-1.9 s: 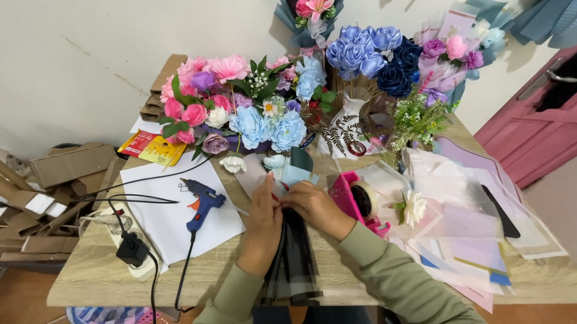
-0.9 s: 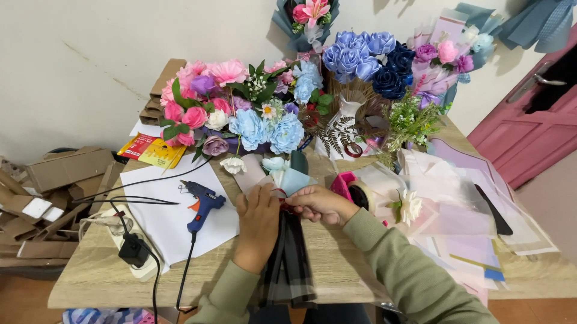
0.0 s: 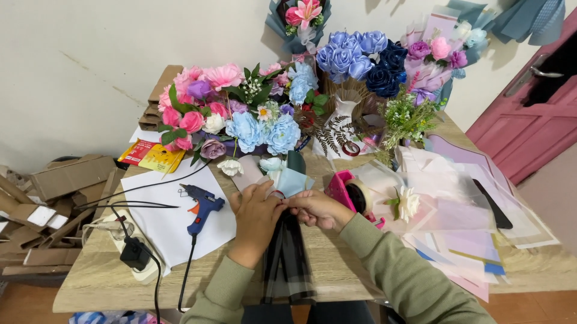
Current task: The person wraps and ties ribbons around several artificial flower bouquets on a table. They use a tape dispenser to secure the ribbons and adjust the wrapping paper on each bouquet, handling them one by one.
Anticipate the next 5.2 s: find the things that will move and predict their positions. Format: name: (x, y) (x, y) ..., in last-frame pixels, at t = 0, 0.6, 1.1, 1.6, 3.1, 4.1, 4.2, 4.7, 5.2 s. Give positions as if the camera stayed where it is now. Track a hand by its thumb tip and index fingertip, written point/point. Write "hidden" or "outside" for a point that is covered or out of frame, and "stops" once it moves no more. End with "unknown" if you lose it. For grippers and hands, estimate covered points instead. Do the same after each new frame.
light blue flower bouquet with red ribbon: (284, 202) (279, 206) (278, 211) (285, 215) (308, 162) (307, 152) (312, 153) (313, 156) (328, 169)
left hand: (285, 205)/(277, 204) (261, 199)/(260, 203) (256, 210)/(257, 217) (277, 228)/(272, 220) (322, 207)/(289, 167) (319, 205)/(289, 163) (306, 206)/(284, 165) (306, 185)/(284, 160) (312, 185)/(303, 173)
right hand: (285, 203)/(288, 205) (289, 206)/(288, 200) (291, 214)/(294, 205) (297, 235)/(297, 217) (309, 222)/(322, 186) (294, 212)/(314, 173) (300, 214)/(318, 179) (306, 214)/(326, 185) (309, 213)/(322, 183)

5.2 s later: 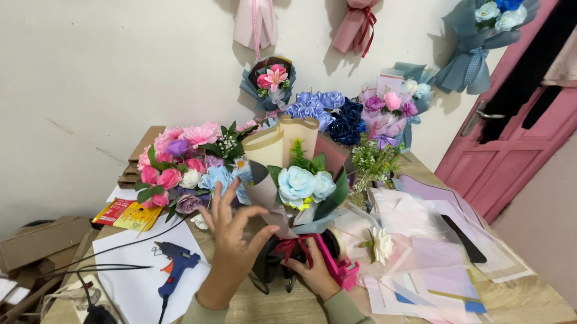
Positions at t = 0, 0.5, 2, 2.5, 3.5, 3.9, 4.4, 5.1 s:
light blue flower bouquet with red ribbon: (296, 212) (296, 206) (286, 208) (277, 207) (280, 209) (277, 207) (287, 207) (285, 205)
left hand: (276, 229)/(269, 218) (261, 202)/(250, 209) (285, 249)/(269, 221) stops
right hand: (284, 258)/(295, 227) (285, 256)/(304, 222) (334, 203)/(338, 200) (296, 214)/(288, 214) (296, 217)/(293, 211) (286, 206)/(289, 215) (295, 216)/(302, 208) (290, 231)/(299, 217)

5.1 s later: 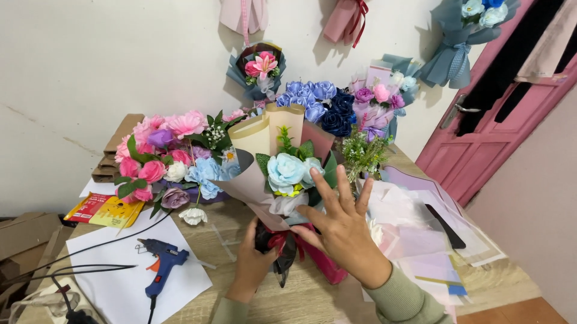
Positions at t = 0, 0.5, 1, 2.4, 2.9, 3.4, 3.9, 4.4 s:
left hand: (284, 241)/(264, 212) (277, 241)/(239, 211) (298, 224)/(282, 208) (289, 235)/(269, 206) (290, 237)/(270, 208) (286, 240)/(267, 212) (288, 245)/(271, 219) (291, 242)/(256, 206)
right hand: (291, 225)/(300, 211) (296, 219)/(304, 215) (294, 223)/(302, 206) (291, 232)/(304, 198) (304, 202)/(308, 198) (327, 216)/(331, 216) (286, 258)/(298, 231) (290, 258)/(292, 239)

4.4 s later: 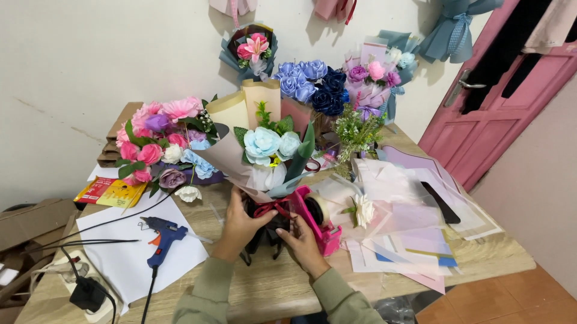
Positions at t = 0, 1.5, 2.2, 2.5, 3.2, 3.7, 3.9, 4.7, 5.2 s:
light blue flower bouquet with red ribbon: (266, 173) (263, 168) (262, 168) (231, 166) (186, 156) (193, 142) (193, 146) (205, 150) (310, 105)
pink tape dispenser: (316, 220) (316, 220) (316, 220) (316, 220) (316, 220) (316, 211) (315, 211) (277, 224) (280, 225)
left hand: (275, 212)/(243, 179) (270, 229)/(253, 192) (270, 215)/(250, 188) (243, 211)/(220, 189) (206, 201)/(183, 183) (213, 190)/(191, 173) (214, 191)/(190, 173) (227, 195)/(208, 172) (304, 156)/(286, 129)
right hand: (278, 229)/(280, 212) (268, 227)/(291, 190) (268, 229)/(285, 195) (269, 226)/(284, 192) (277, 220)/(286, 194) (323, 219)/(330, 200) (313, 234)/(328, 201) (277, 241)/(289, 212) (340, 156)/(356, 120)

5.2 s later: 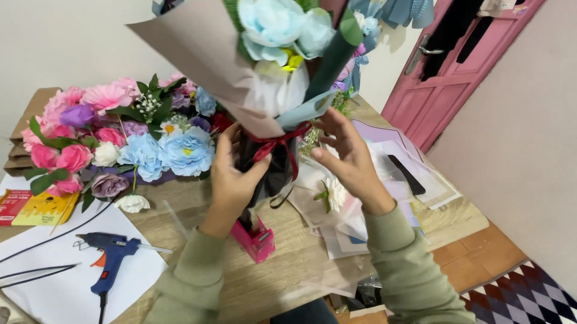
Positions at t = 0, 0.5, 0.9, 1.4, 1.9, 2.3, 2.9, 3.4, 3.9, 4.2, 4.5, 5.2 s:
light blue flower bouquet with red ribbon: (270, 92) (309, 102) (299, 95) (298, 100) (318, 97) (328, 98) (329, 100) (334, 101) stops
left hand: (269, 155)/(243, 123) (303, 152)/(283, 120) (288, 149)/(264, 118) (242, 176)/(238, 161) (202, 193)/(203, 188) (197, 197)/(197, 189) (199, 198)/(201, 192) (198, 198)/(200, 192) (199, 196)/(196, 189) (210, 202)/(185, 192) (211, 196)/(195, 182) unknown
right hand: (311, 152)/(326, 107) (298, 140)/(316, 111) (295, 127)/(312, 102) (298, 126)/(303, 113) (314, 124)/(324, 107) (322, 120)/(331, 104) (326, 122)/(337, 108) (324, 116)/(352, 96) (332, 117)/(375, 96) (355, 104)/(393, 79) (279, 89)/(275, 74) (180, 47)/(221, 18)

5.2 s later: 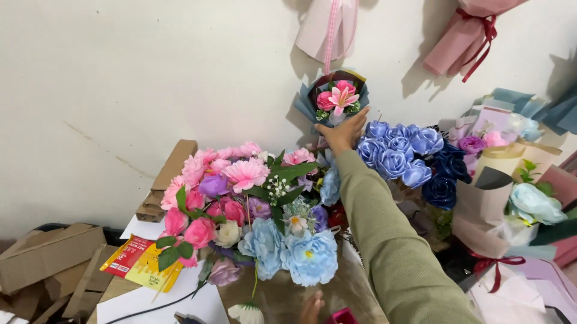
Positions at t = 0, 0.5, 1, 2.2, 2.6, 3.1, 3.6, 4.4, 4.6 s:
pink tape dispenser: (342, 318) (342, 318) (342, 318) (342, 318) outside outside outside stops
pink lily bouquet in teal wrapping: (334, 115) (332, 116) (338, 121) outside outside outside outside outside outside
right hand: (316, 126)/(367, 105) (336, 106)/(359, 112) (358, 118)/(356, 118) unknown

